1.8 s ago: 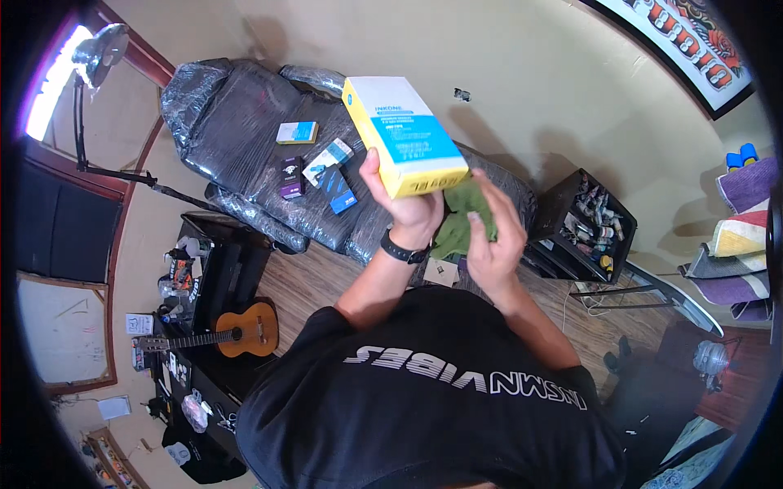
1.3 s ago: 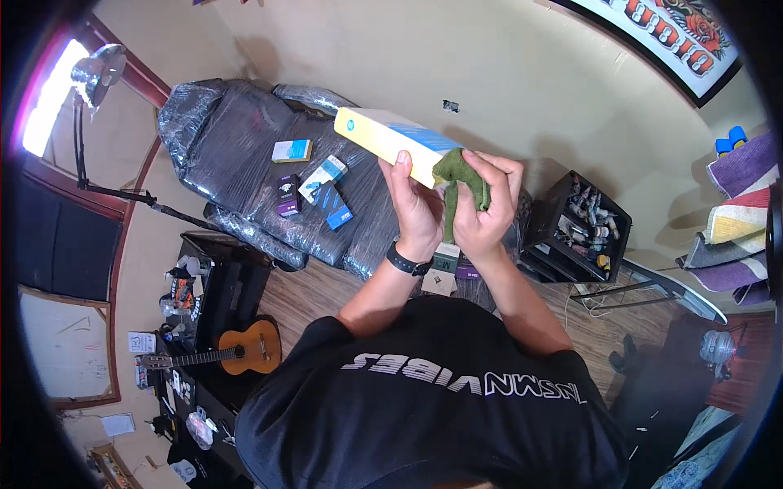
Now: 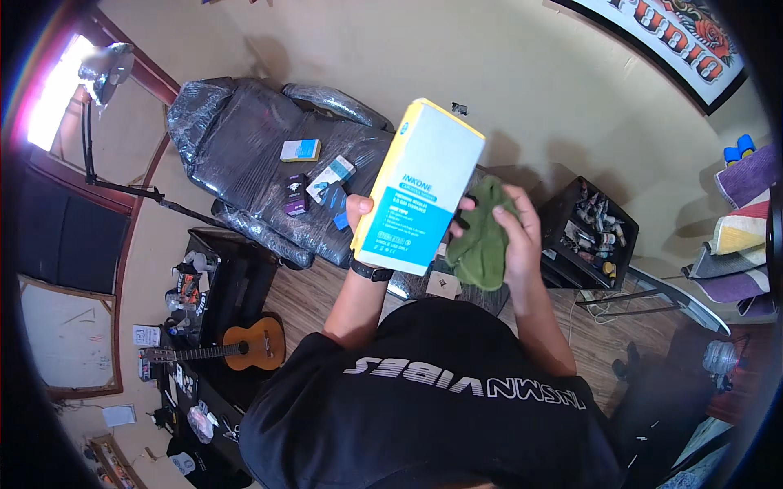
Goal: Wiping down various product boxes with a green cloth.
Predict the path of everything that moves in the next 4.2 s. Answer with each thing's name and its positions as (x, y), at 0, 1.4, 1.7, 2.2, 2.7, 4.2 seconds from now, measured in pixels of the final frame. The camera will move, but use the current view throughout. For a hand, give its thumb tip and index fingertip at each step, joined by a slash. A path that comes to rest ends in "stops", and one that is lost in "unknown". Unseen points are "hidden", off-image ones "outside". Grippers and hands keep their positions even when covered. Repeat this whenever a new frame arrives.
green cloth: (481, 238) (488, 212) (484, 204) (491, 208) (465, 196) (484, 201)
large yellow, white and cyan box: (420, 186) (457, 222) (454, 214) (450, 226) (450, 226) (438, 204)
left hand: (370, 204)/(441, 156) (449, 202)/(455, 187) (447, 201)/(452, 183) (439, 204)/(449, 181) (444, 204)/(451, 177) (436, 193)/(422, 160)
right hand: (497, 206)/(495, 186) (487, 214)/(492, 196) (485, 207)/(488, 188) (492, 208)/(485, 183) (481, 213)/(476, 188) (478, 192)/(478, 173)

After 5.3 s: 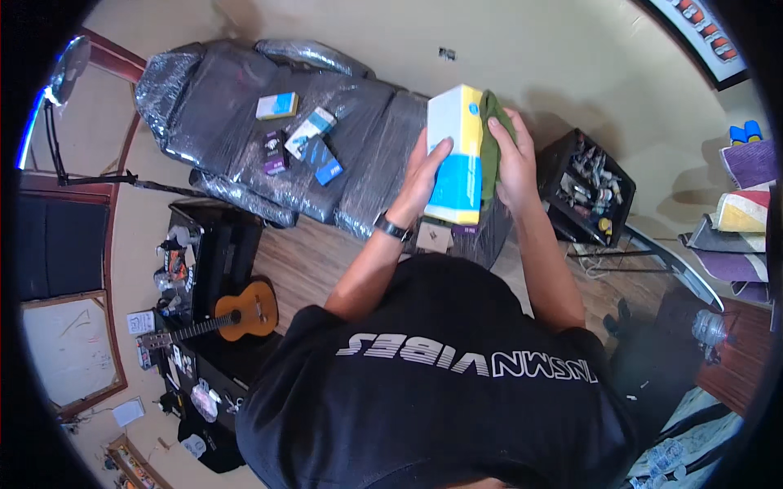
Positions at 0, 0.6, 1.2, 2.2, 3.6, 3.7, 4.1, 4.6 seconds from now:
green cloth: (492, 141) (473, 201) (465, 241) (437, 193) (410, 190) (409, 186) (348, 119) (328, 111)
large yellow, white and cyan box: (455, 155) (439, 198) (434, 224) (407, 176) (419, 188) stops
white Zeus box with cyan stripe: (310, 132) (310, 132) (310, 132) (310, 132) (291, 117) (281, 115) (315, 113) (308, 102)
left hand: (447, 140)/(442, 121) (446, 201)/(437, 191) (432, 226)/(413, 216) (396, 176)/(378, 179) (302, 122)/(305, 123) (295, 120)/(299, 117) (338, 129)/(328, 99) (340, 128)/(325, 80)
right hand: (489, 120)/(485, 111) (472, 179)/(472, 174) (461, 220)/(466, 218) (421, 172)/(429, 168) (427, 161)/(418, 163) (428, 159)/(416, 158) (347, 124)/(356, 94) (344, 113)/(334, 95)

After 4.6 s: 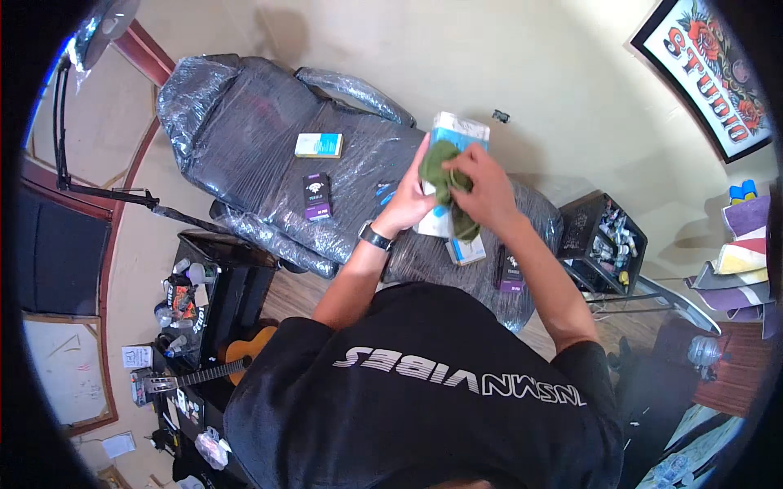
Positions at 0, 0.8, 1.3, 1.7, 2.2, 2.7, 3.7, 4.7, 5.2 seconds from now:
green cloth: (445, 177) (459, 183) (460, 167) (454, 153) (507, 133) (536, 170) (547, 184) (495, 169) (504, 169)
white Zeus box with cyan stripe: (453, 171) (469, 180) (471, 177) (482, 181) (478, 186) (471, 180) (532, 152) (493, 166) (487, 185)
left hand: (451, 196)/(432, 139) (462, 206)/(447, 146) (466, 202)/(442, 141) (474, 206)/(471, 171) (478, 215)/(454, 155) (463, 194)/(450, 143) (524, 156)/(519, 127) (503, 198)/(479, 134) (491, 206)/(475, 145)
right hand: (461, 182)/(454, 162) (470, 191)/(465, 173) (466, 178)/(468, 159) (466, 158)/(470, 140) (510, 111)/(505, 106) (536, 144)/(522, 139) (541, 173)/(540, 158) (517, 186)/(506, 162) (521, 181)/(516, 161)

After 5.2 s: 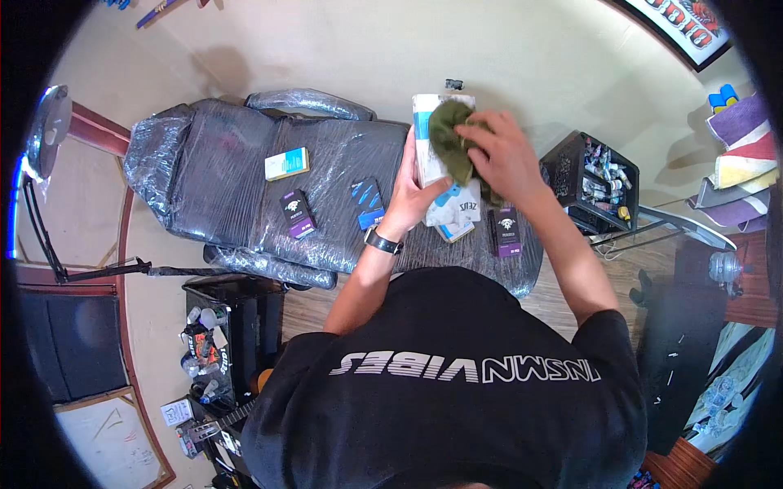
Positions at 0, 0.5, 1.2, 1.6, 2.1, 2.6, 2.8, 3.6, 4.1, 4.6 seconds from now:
green cloth: (454, 141) (460, 117) (446, 151) (440, 136) (466, 123) (468, 136) (441, 168) (484, 141) (450, 185) (441, 193)
white Zeus box with cyan stripe: (443, 161) (449, 166) (434, 149) (434, 145) (443, 153) (440, 156) (425, 140) (439, 148) (432, 163) (431, 157)
left hand: (452, 181)/(420, 125) (454, 188)/(425, 127) (436, 189)/(405, 128) (447, 194)/(407, 129) (446, 194)/(409, 127) (447, 196)/(408, 128) (433, 185)/(392, 123) (434, 150)/(398, 108) (425, 169)/(391, 129) (416, 162)/(388, 126)
right hand: (475, 147)/(464, 128) (477, 134)/(466, 112) (450, 171)/(451, 145) (447, 130)/(450, 117) (459, 108)/(472, 101) (460, 120)/(471, 113) (447, 156)/(454, 146) (485, 113)/(487, 97) (447, 173)/(442, 159) (437, 167)/(432, 156)

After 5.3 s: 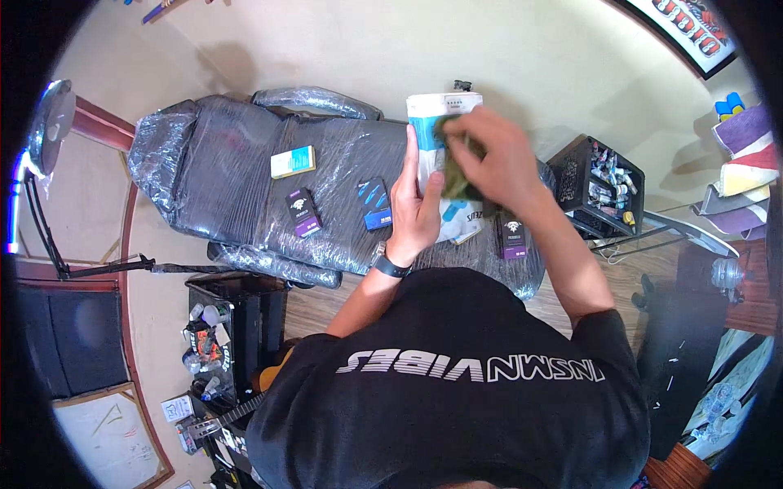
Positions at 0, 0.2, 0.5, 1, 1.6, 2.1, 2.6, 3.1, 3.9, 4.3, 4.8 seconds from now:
green cloth: (458, 165) (456, 131) (470, 140) (442, 191) (440, 171) (491, 186) (487, 193) (492, 240) (505, 247) (502, 248) (524, 297)
white Zeus box with cyan stripe: (444, 165) (450, 165) (449, 170) (424, 155) (424, 171) (438, 157) (445, 163) (447, 195) (460, 212) stops
left hand: (437, 172)/(406, 129) (441, 179)/(415, 135) (436, 178)/(413, 137) (415, 162)/(391, 137) (416, 169)/(391, 137) (408, 148)/(391, 120) (425, 157)/(415, 135) (437, 191)/(433, 192) (454, 212)/(443, 211) (431, 209)/(409, 205) (386, 224)/(361, 215)
right hand: (454, 142)/(451, 129) (454, 120)/(457, 109) (464, 119)/(469, 109) (438, 169)/(439, 159) (429, 152)/(432, 141) (481, 160)/(484, 156) (480, 157)/(482, 158) (488, 213)/(490, 213) (486, 226)/(493, 221) (492, 223)/(492, 223) (522, 278)/(521, 278)

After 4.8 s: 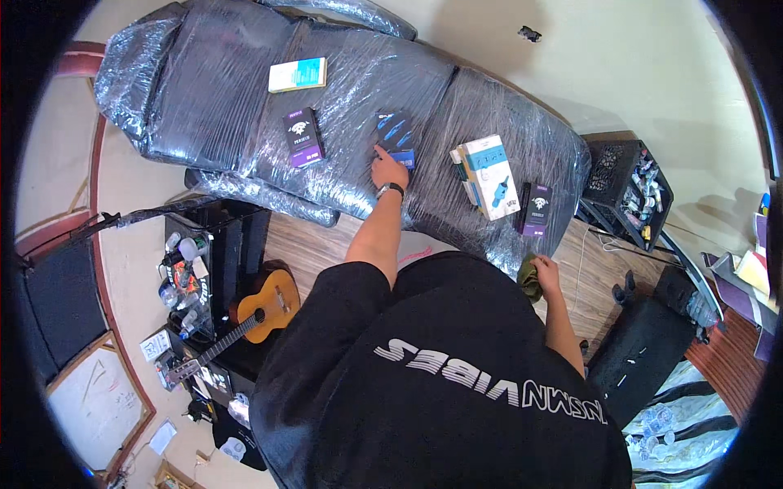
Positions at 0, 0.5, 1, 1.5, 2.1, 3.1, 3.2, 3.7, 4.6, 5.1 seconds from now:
green cloth: (530, 279) (532, 265) (545, 144) (482, 159) (520, 142) (576, 148) (574, 151) (550, 129) (571, 156) (579, 171)
black and blue box: (395, 139) (425, 153) (529, 196) (607, 249) (644, 256) (710, 311) (695, 280) (688, 287) (703, 360) (685, 282)
left hand: (400, 163)/(372, 147) (415, 173)/(401, 158) (474, 180)/(459, 124) (415, 128)/(483, 108) (461, 121)/(505, 98) (550, 133)/(523, 64) (538, 133)/(490, 54) (513, 100)/(478, 38) (537, 120)/(531, 49) (561, 105)/(535, 39)
right hand: (533, 259)/(531, 257) (539, 246)/(538, 243) (567, 138)/(572, 107) (491, 202)/(500, 153) (549, 166)/(551, 135) (588, 140)/(610, 78) (584, 155)/(611, 91) (545, 167)/(550, 126) (569, 172)/(568, 142) (590, 159)/(588, 131)

